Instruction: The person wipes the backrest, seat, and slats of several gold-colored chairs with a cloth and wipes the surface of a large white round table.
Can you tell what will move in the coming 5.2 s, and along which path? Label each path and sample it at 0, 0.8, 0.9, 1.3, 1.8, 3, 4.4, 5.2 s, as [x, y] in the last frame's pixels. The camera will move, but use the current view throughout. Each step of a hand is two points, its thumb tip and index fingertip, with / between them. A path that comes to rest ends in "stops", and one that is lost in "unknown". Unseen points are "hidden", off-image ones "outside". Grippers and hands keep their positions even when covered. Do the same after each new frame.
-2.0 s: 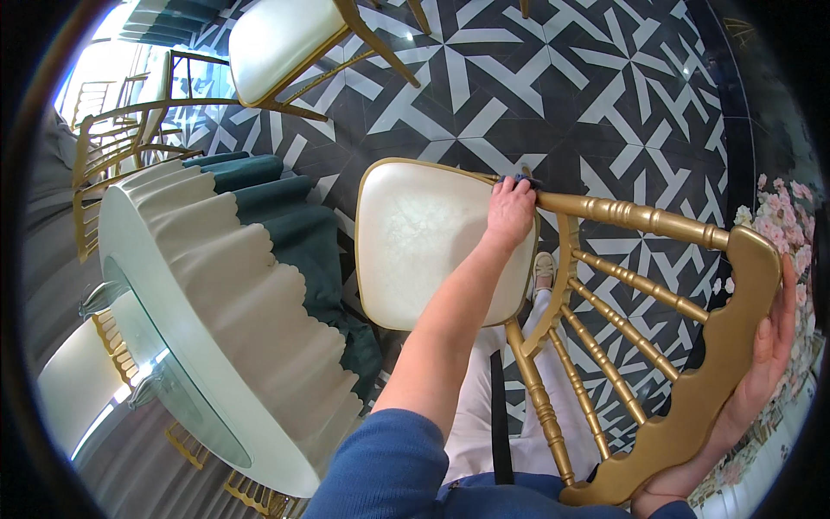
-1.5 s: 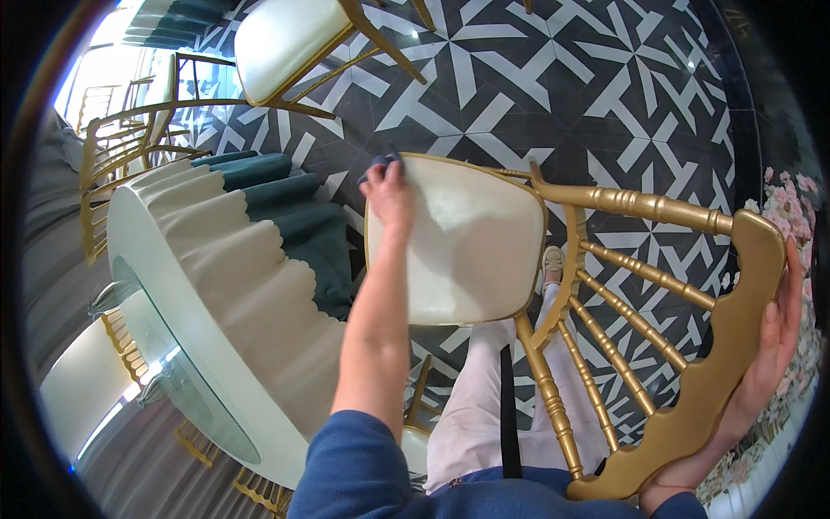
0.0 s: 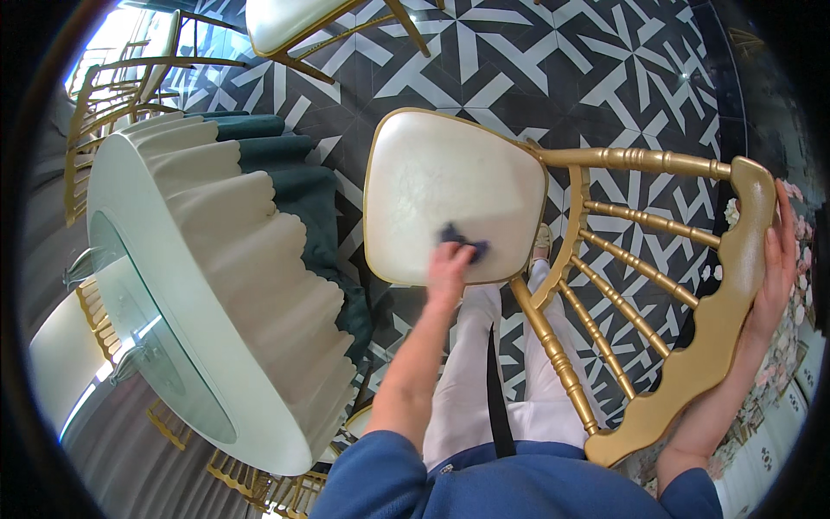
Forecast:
dark blue cloth: [460, 243] [480, 275] [422, 276] [437, 330] [646, 421] [673, 345] [508, 489] [542, 459]
gold chair with white seat: [551, 240] [573, 279] [580, 283] [598, 300] [664, 355] [636, 353] [485, 459] [502, 437]
left hand: [465, 262]/[474, 249] [471, 292]/[480, 281] [431, 301]/[433, 291] [430, 326]/[429, 321] [636, 441]/[649, 437] [647, 384]/[645, 341] [527, 467]/[513, 439] [517, 428]/[472, 386]
right hand: [774, 232]/[777, 191] [770, 217]/[771, 176] [769, 210]/[769, 170] [763, 200]/[763, 154] [694, 390]/[681, 376] [677, 353]/[671, 327] [509, 483]/[499, 476] [550, 461]/[556, 441]

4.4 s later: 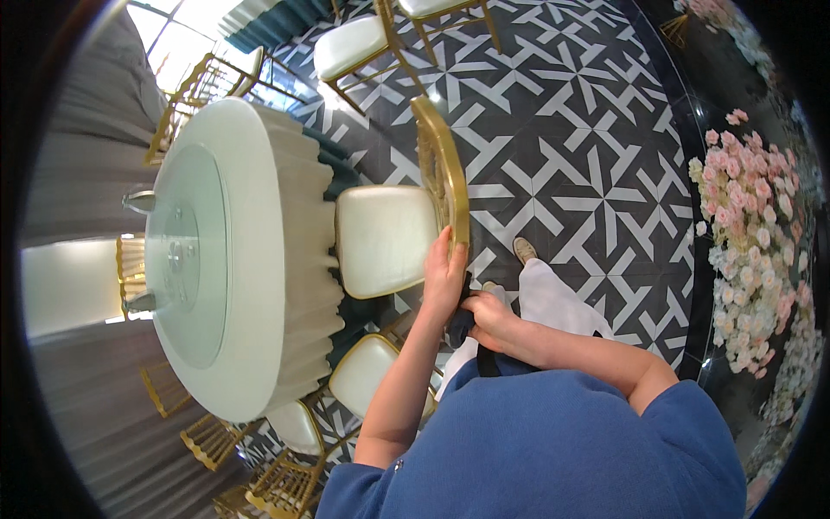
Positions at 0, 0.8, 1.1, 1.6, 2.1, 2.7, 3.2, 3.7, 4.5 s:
dark blue cloth: [460, 322] [443, 167] [435, 150] [420, 133] [431, 187] [427, 166] [444, 212] [437, 202] [444, 236]
gold chair with white seat: [421, 234] [432, 198] [441, 188] [447, 145] [449, 125] [454, 136] [456, 151] [448, 169] [445, 188]
left hand: [460, 244]/[448, 227] [409, 118]/[391, 111] [410, 104]/[400, 105] [412, 106]/[406, 106] [416, 103]/[412, 106] [411, 104]/[411, 107] [418, 97]/[415, 103] stops
right hand: [458, 302]/[447, 295] [457, 183]/[448, 151] [442, 159]/[436, 133] [428, 139]/[417, 124] [435, 187]/[426, 180] [441, 181]/[429, 163] [451, 216]/[441, 207] [455, 217]/[445, 197] [457, 248]/[446, 229]

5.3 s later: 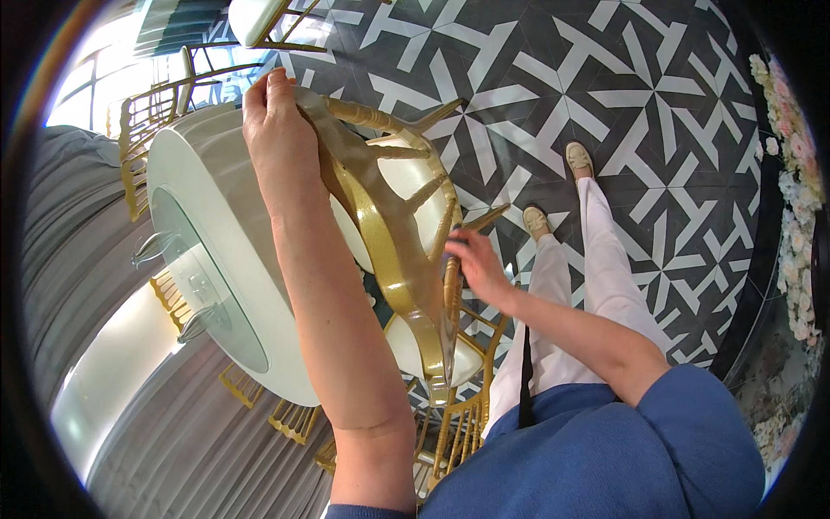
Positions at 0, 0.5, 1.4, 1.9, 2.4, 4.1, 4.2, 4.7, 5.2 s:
dark blue cloth: [454, 243] [472, 272] [524, 166] [382, 5] outside hidden hidden hidden hidden
gold chair with white seat: [405, 214] [404, 212] [403, 192] [404, 200] [366, 177] stops
gold chair with white seat: [266, 16] [266, 16] [266, 16] [266, 16] [266, 16] outside outside outside outside
left hand: [273, 75]/[285, 75] [265, 82]/[277, 82] [292, 95]/[302, 92] [319, 107]/[317, 103] [286, 6]/[265, 18] unknown
right hand: [460, 262]/[446, 245] [480, 287]/[472, 263] [531, 159]/[506, 154] outside outside unknown

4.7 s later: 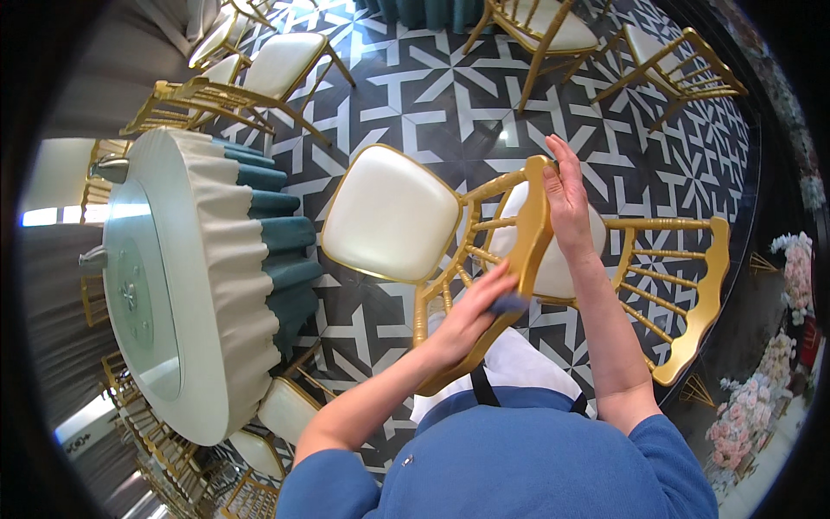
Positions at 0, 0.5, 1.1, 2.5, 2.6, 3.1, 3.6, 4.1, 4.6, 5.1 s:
dark blue cloth: [510, 302] [530, 255] [475, 200] [474, 225] [457, 235] [482, 232] [515, 221] [467, 242] [502, 254] [465, 253]
gold chair with white seat: [447, 247] [457, 250] [464, 247] [463, 254] [462, 255] stops
left hand: [487, 317]/[516, 278] [514, 269]/[531, 228] [473, 202]/[473, 194] [465, 225]/[460, 224] [449, 228]/[449, 225] [484, 241]/[491, 224] [517, 234]/[528, 204] [457, 246]/[465, 231] [486, 280]/[515, 257] [454, 255]/[462, 241]
right hand: [546, 167]/[547, 142] [549, 167]/[546, 148] [544, 176]/[545, 151] [541, 184]/[537, 160] stops

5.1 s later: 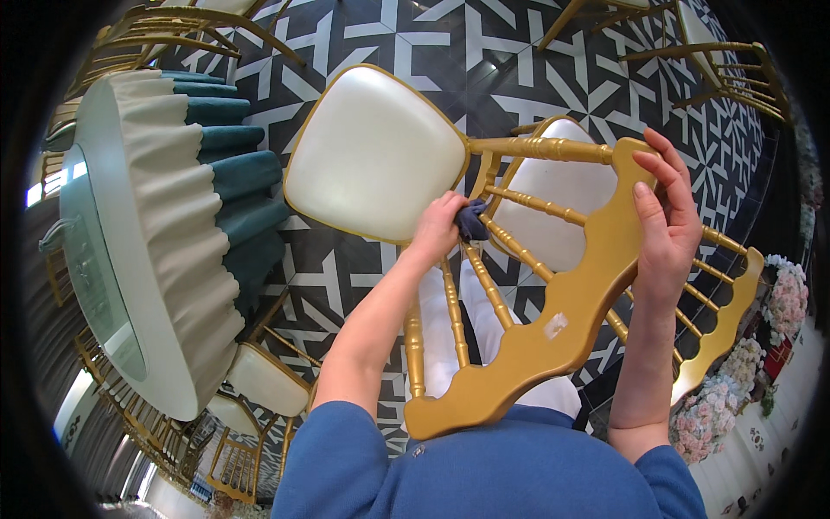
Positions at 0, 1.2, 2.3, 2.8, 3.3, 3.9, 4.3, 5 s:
dark blue cloth: [471, 219] [455, 238] [434, 260] [436, 373] [434, 260] [480, 184] [462, 208] [497, 133]
gold chair with white seat: [464, 223] [446, 241] [434, 244] [438, 244] [447, 235] [468, 213] [469, 205] [468, 189]
left hand: [456, 221]/[468, 204] [431, 249]/[447, 237] [415, 278]/[430, 274] [408, 395]/[432, 395] [421, 276]/[426, 272] [473, 184]/[467, 180] [453, 220]/[454, 209] [484, 140]/[490, 133]

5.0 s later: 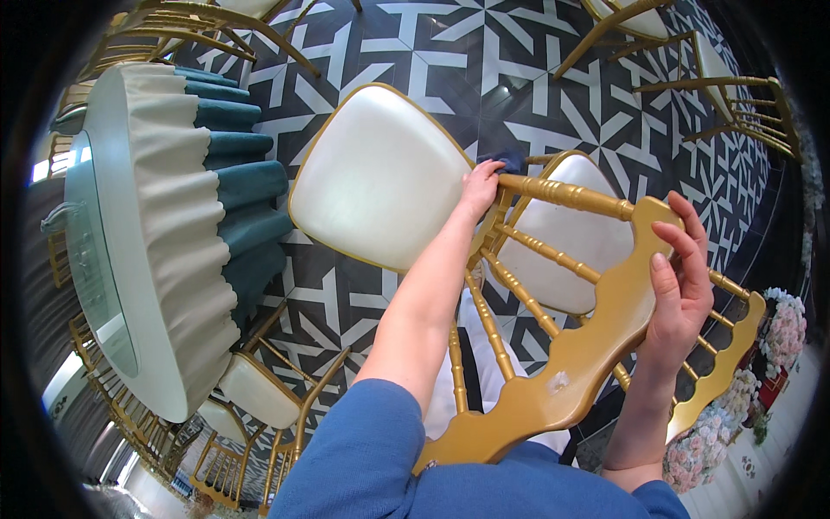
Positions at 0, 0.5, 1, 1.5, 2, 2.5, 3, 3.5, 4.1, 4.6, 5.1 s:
dark blue cloth: [506, 163] [521, 202] [417, 268] [458, 345] [430, 338] [347, 402] [326, 452] outside [261, 353] [329, 445] [325, 466]
gold chair with white seat: [480, 249] [445, 275] [417, 289] [425, 284] [411, 286] [310, 380] [285, 422] [264, 506] [295, 452] [292, 472] [310, 481]
left hand: [493, 171]/[499, 163] [520, 242]/[525, 216] [408, 280]/[411, 270] [417, 332]/[437, 335] [408, 333]/[417, 333] [325, 400]/[335, 400] [309, 421]/[317, 417] outside/[304, 512] [326, 479]/[313, 445] [306, 472]/[296, 437] [305, 477]/[310, 442]
right hand: [661, 259]/[656, 224] [665, 254]/[658, 221] [669, 238]/[660, 208] [656, 206]/[672, 164] [627, 236]/[620, 216] [405, 345]/[410, 316] [279, 383]/[288, 365] outside/[294, 510] [282, 371]/[275, 335] [321, 465]/[320, 432] [313, 485]/[317, 460]

